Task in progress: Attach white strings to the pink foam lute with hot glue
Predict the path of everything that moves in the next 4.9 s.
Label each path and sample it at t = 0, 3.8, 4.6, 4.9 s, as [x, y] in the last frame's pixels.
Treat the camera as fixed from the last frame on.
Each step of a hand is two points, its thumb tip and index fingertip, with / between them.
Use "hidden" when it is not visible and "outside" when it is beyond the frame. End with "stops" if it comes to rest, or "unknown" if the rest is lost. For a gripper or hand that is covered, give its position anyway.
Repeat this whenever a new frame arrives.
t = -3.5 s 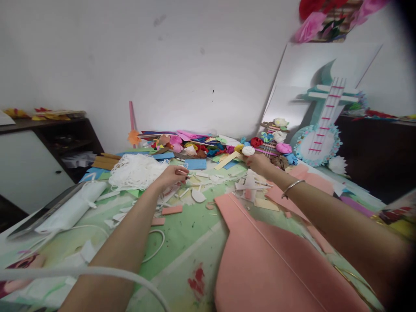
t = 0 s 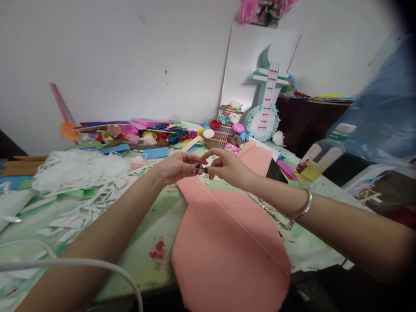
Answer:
pink foam lute: [229, 247] [260, 287] outside outside
white string: [202, 173] [268, 276] hidden outside
left hand: [203, 168]/[205, 163] [283, 224]/[288, 225] outside outside
right hand: [206, 170]/[202, 163] outside outside/[376, 306] outside/[308, 309]

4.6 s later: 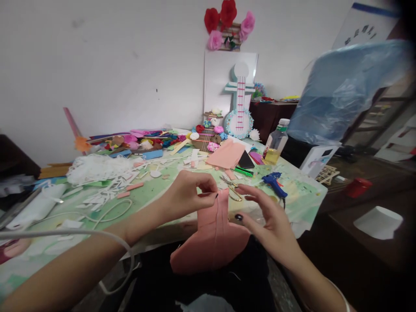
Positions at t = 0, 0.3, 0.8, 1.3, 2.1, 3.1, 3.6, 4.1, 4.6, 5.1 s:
pink foam lute: [212, 241] [210, 237] [210, 236] [212, 242] [214, 240] [216, 236] [192, 191] [171, 152] [182, 179] [182, 182]
white string: [216, 234] [215, 231] [217, 231] [223, 242] [221, 237] [219, 236] [195, 225] [171, 213] [209, 207] [209, 210]
blue hot glue gun: [274, 183] [274, 183] [274, 183] [274, 183] [274, 183] [274, 183] [274, 183] [273, 180] [278, 179] [253, 208]
left hand: [214, 196]/[217, 199] [216, 200]/[219, 202] [218, 195]/[220, 196] [221, 208]/[225, 208] [221, 214]/[223, 212] [229, 213]/[223, 206] unknown
right hand: [239, 213]/[239, 189] [217, 209]/[217, 198] [219, 213]/[218, 206] [226, 228]/[227, 224] [224, 220]/[226, 215] [226, 212]/[228, 213] [299, 196]/[292, 195] [271, 187]/[276, 183] [276, 186]/[282, 183] [248, 217]/[247, 211]

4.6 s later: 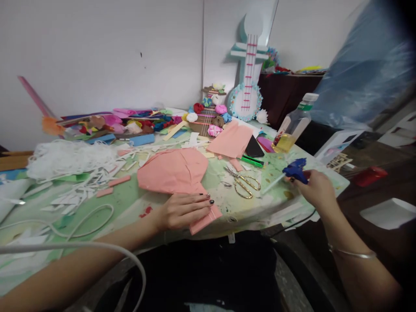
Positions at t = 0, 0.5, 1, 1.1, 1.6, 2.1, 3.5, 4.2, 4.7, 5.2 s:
blue hot glue gun: [296, 172] [277, 220] [257, 231] [258, 236] [248, 240] [245, 242] [257, 258] [258, 261] [256, 260] [295, 185]
left hand: [198, 216]/[212, 217] [197, 217]/[207, 220] [197, 217]/[204, 220] [197, 216]/[206, 217] [197, 214]/[210, 214] [198, 213]/[210, 215] [197, 212]/[209, 211] [198, 211]/[210, 207] [198, 211]/[209, 209] [197, 207]/[209, 200]
right hand: [292, 179]/[299, 176] [272, 235]/[264, 218] [248, 246]/[241, 247] [247, 249]/[244, 254] [240, 250]/[244, 255] [241, 254]/[242, 259] [249, 269]/[251, 276] [250, 272]/[252, 276] [252, 266]/[254, 273] [291, 195]/[298, 188]

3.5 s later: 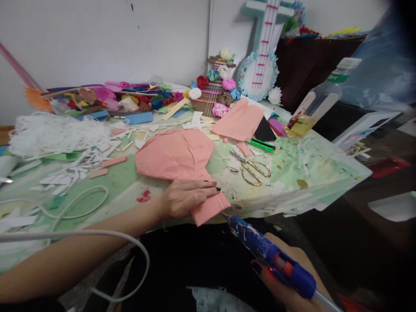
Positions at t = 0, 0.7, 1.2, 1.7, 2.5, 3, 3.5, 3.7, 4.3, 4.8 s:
pink foam lute: [177, 160] [179, 160] [179, 159] [176, 156] [176, 149] [175, 150] [172, 150] stops
white string: [220, 204] [220, 203] [220, 201] [217, 194] [217, 179] [216, 184] [216, 187] [216, 187] [215, 189] [214, 190]
blue hot glue gun: [272, 256] [270, 257] [268, 256] [312, 174] [310, 177] stops
left hand: [200, 199]/[214, 198] [201, 198]/[215, 194] [201, 198]/[214, 196] [201, 194]/[216, 186] [208, 186]/[201, 181] [204, 189]/[209, 175] [204, 193]/[211, 177] [203, 192]/[212, 178] [207, 197]/[211, 184] [207, 196]/[205, 191]
right hand: [259, 265]/[261, 272] [259, 266]/[261, 269] [261, 260]/[264, 267] [306, 184]/[314, 177] [214, 196]/[203, 201] [235, 207]/[224, 208] [230, 209]/[221, 215] [234, 201]/[222, 205] [214, 184]/[212, 187] [210, 178]/[206, 182]

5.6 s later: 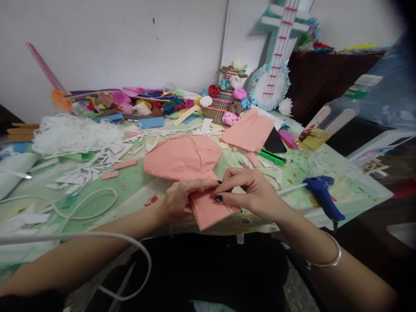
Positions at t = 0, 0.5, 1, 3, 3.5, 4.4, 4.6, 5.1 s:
pink foam lute: [185, 162] [185, 162] [186, 162] [208, 304] [214, 259] [211, 256] [212, 256] [212, 252]
white string: [226, 207] [227, 208] [226, 208] [183, 279] [198, 251] [200, 246] [201, 246] [205, 242]
left hand: [212, 212]/[214, 188] [212, 210]/[217, 201] [213, 206]/[222, 203] [237, 166]/[220, 157] [226, 192]/[218, 188] [225, 188]/[217, 181] [226, 189]/[219, 182] [219, 179]/[221, 183]
right hand: [217, 198]/[213, 199] [217, 198]/[213, 197] [216, 195]/[223, 188] [275, 257]/[267, 232] [258, 228]/[253, 215] [329, 200]/[338, 190] [310, 201]/[317, 192] [231, 266]/[225, 256]

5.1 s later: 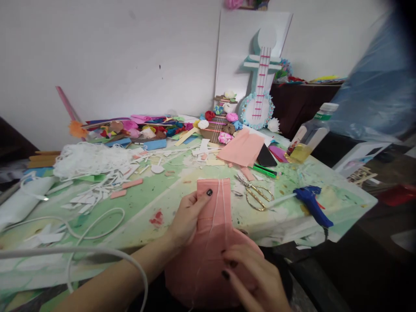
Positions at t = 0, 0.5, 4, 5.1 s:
pink foam lute: [211, 256] [214, 237] [210, 231] [209, 233]
white string: [205, 247] [215, 221] [220, 224] [222, 226]
left hand: [215, 191]/[217, 196] [219, 163]/[216, 175] [199, 168]/[195, 165] [195, 172]/[189, 171]
right hand: [230, 273]/[224, 262] [217, 218]/[217, 224] [242, 285]/outside [246, 287]/[245, 304]

